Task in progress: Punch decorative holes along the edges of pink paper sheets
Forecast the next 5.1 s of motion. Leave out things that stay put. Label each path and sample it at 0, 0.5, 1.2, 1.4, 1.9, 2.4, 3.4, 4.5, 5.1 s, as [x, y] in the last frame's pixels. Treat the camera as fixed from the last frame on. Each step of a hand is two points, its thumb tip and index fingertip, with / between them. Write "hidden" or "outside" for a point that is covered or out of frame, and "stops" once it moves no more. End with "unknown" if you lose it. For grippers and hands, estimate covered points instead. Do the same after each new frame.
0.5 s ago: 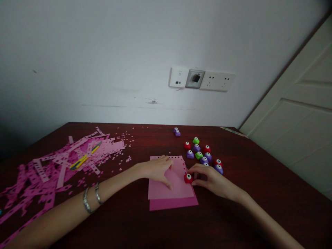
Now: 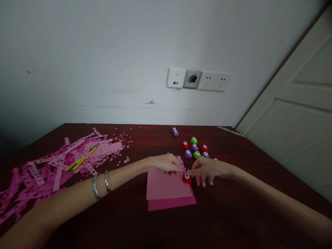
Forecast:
red craft punch: [187, 178] [187, 179] [187, 179] [188, 179] [186, 178] [187, 177] [190, 178] [197, 168] [197, 168]
left hand: [182, 172]/[175, 176] [193, 178]/[183, 183] [190, 182]/[183, 181] [190, 180]/[182, 183] [177, 188]/[173, 171] [177, 189]/[174, 173] [178, 188]/[173, 172] stops
right hand: [186, 173]/[193, 181] [185, 178]/[196, 187] [182, 180]/[185, 187] [182, 179]/[192, 185] [188, 180]/[191, 177] [191, 181]/[188, 178] [193, 183]/[192, 179] [200, 171]/[195, 168] [188, 177]/[189, 183]

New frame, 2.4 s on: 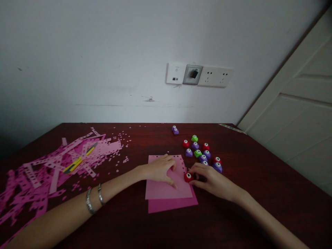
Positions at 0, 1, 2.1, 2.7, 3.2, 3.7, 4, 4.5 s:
red craft punch: [188, 177] [191, 178] [198, 168] stops
purple craft punch: [174, 128] [174, 128] [174, 128] [174, 128] [174, 128] [174, 128] [172, 126] [168, 135]
left hand: [178, 189]/[174, 173] [178, 189]/[174, 172] [178, 188]/[173, 174] [180, 187]/[175, 172] [170, 131]/[171, 130] [173, 131]/[175, 129] [174, 129]/[174, 128] [168, 140]/[169, 134]
right hand: [192, 182]/[189, 178] [194, 184]/[193, 179] [202, 171]/[196, 167] [189, 177]/[190, 184] [190, 176]/[191, 184] [190, 173]/[192, 181] stops

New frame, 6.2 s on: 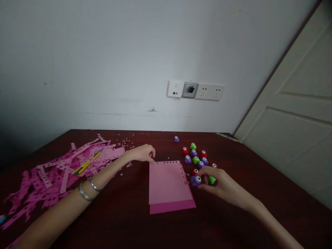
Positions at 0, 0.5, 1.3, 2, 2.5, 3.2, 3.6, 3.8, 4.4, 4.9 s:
light pink paper sheet: [168, 182] [168, 180] [167, 172] [167, 175] [167, 175] [168, 174] [169, 181] [168, 183] stops
purple craft punch: [196, 181] [195, 181] [194, 181] [192, 182] [192, 182] [191, 183] [188, 185] stops
left hand: [155, 164]/[154, 159] [153, 167]/[152, 163] [153, 157]/[152, 157] [154, 160]/[152, 159] [153, 160]/[153, 159] [154, 160]/[154, 160] [158, 163]/[154, 161] [163, 171]/[164, 157] [170, 200]/[177, 172] [170, 199]/[177, 172]
right hand: [199, 185]/[198, 181] [198, 186]/[197, 182] [197, 186]/[195, 182] [195, 187]/[193, 182] [195, 188]/[192, 183] [194, 188]/[190, 184] [192, 190]/[188, 186] stops

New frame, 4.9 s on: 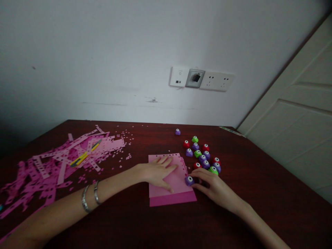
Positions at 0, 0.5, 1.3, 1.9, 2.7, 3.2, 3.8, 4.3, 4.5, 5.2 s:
purple craft punch: [189, 181] [189, 180] [190, 182] [190, 182] [190, 181] [190, 180] [202, 172] stops
left hand: [170, 193]/[177, 165] [171, 193]/[178, 164] [185, 170]/[181, 179] [197, 183]/[184, 185] [189, 181]/[179, 179] [172, 183]/[168, 174] [171, 183]/[167, 175] [174, 135]/[173, 132] [177, 134]/[175, 129] [176, 132]/[174, 131]
right hand: [194, 185]/[188, 179] [194, 186]/[188, 177] [188, 175]/[198, 191] [191, 182]/[197, 191] unknown

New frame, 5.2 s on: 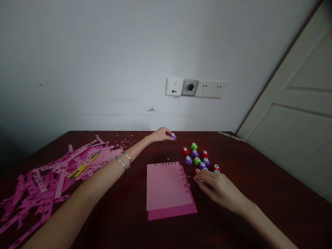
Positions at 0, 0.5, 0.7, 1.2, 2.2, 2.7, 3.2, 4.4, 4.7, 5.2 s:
light pink paper sheet: [167, 186] [167, 186] [167, 186] [167, 186] [167, 185] [164, 178] [164, 172] stops
purple craft punch: [173, 136] [168, 168] [171, 175] [176, 179] [189, 178] [192, 178] [191, 180] [190, 182] stops
left hand: [174, 140]/[172, 138] [170, 175]/[169, 167] [173, 184]/[173, 176] [178, 188]/[178, 179] [151, 169]/[148, 166] [150, 159]/[150, 159] [148, 156]/[149, 156] stops
right hand: [199, 181]/[194, 183] [198, 182]/[192, 184] [193, 184]/[187, 181] [180, 183]/[174, 175] [192, 181]/[190, 176] [195, 181]/[193, 176] [193, 183]/[191, 179] [193, 185]/[189, 181] stops

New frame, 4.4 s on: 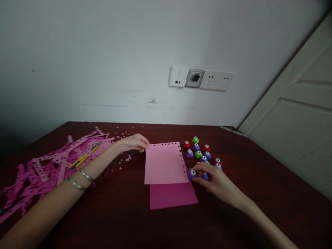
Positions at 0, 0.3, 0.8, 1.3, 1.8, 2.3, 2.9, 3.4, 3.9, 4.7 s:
light pink paper sheet: [165, 163] [165, 163] [166, 163] [165, 170] [166, 171] [165, 174] stops
purple craft punch: [192, 174] [191, 174] [190, 175] [187, 180] [187, 181] [187, 181] [189, 184] stops
left hand: [149, 149]/[150, 148] [149, 148]/[150, 147] [149, 149]/[150, 148] [153, 152]/[150, 150] [161, 176]/[160, 166] [170, 164]/[162, 166] [195, 182]/[182, 189] [194, 186]/[183, 189] [187, 181]/[178, 182] [170, 184]/[163, 177]
right hand: [194, 178]/[191, 174] [194, 178]/[191, 174] [193, 179]/[190, 175] [190, 183]/[185, 177] [190, 184]/[185, 177] [192, 176]/[196, 179] [188, 182]/[196, 193] [185, 184]/[195, 189] [188, 180]/[201, 190] [194, 188]/[192, 184]

